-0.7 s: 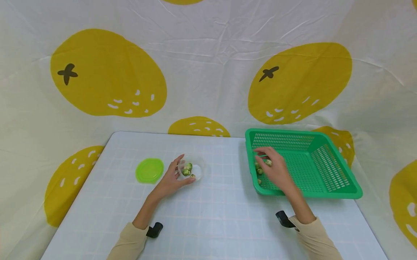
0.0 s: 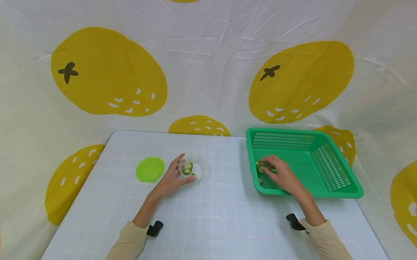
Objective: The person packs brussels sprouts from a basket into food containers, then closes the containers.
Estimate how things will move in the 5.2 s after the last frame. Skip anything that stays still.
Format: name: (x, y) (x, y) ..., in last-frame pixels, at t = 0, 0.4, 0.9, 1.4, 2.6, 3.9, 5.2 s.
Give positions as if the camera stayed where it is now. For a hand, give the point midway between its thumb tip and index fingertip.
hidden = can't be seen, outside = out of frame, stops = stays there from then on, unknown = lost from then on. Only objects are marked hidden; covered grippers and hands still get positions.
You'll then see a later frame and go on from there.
small pale brussels sprout: (260, 181) (260, 181) (260, 181) (261, 179) (260, 177) (261, 155) (228, 152)
right hand: (261, 168) (260, 179) (259, 183) (260, 184) (260, 179) (263, 156) (227, 153)

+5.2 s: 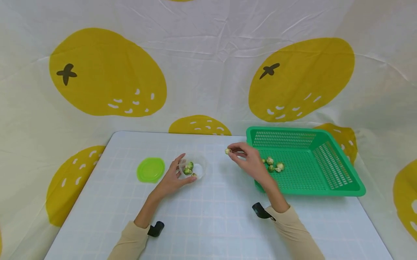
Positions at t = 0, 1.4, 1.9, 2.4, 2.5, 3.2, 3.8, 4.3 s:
small pale brussels sprout: (228, 151) (197, 161) (195, 166) (194, 170) (194, 170) stops
right hand: (228, 152) (195, 163) (192, 169) (192, 170) (192, 170) (198, 167) (215, 157) (234, 149)

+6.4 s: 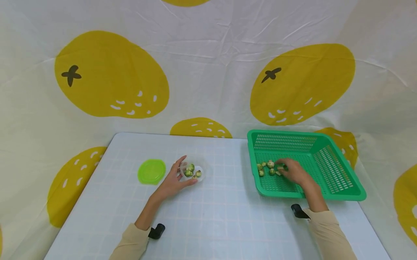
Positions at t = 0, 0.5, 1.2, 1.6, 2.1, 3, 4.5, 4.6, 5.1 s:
large pale brussels sprout with stem: (280, 170) (280, 169) (280, 167) (278, 162) (273, 157) (251, 153) (205, 156) (204, 157) (198, 162)
right hand: (278, 169) (279, 170) (279, 168) (278, 162) (275, 156) (253, 152) (205, 155) (203, 156) (195, 162)

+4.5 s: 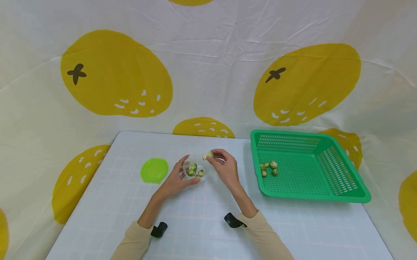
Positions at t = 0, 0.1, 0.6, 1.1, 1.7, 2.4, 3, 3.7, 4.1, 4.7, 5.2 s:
large pale brussels sprout with stem: (208, 155) (207, 156) (201, 161) (199, 166) (197, 167) (199, 167) stops
right hand: (208, 155) (206, 156) (198, 161) (195, 166) (197, 169) (198, 169) (208, 165) (230, 156) (243, 151) (262, 154) (267, 161)

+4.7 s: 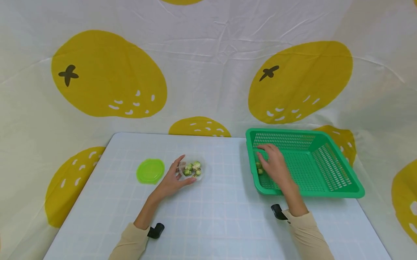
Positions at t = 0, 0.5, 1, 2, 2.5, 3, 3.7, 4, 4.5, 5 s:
light green brussels sprout: (258, 165) (258, 165) (258, 165) (259, 167) (259, 167) (260, 157) (255, 152) (246, 153) (230, 153) (212, 157)
right hand: (257, 152) (263, 159) (259, 165) (257, 169) (259, 169) (260, 159) (254, 153) (246, 154) (229, 155) (209, 158)

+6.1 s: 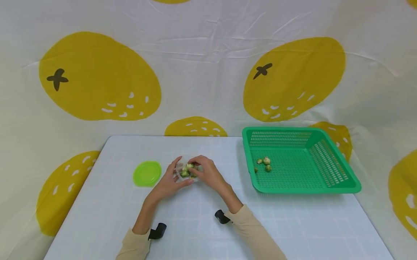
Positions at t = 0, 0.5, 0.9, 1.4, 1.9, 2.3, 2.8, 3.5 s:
right hand: (187, 168) (186, 169) (184, 174) (187, 171) (201, 163) (221, 154) (242, 149) (262, 151)

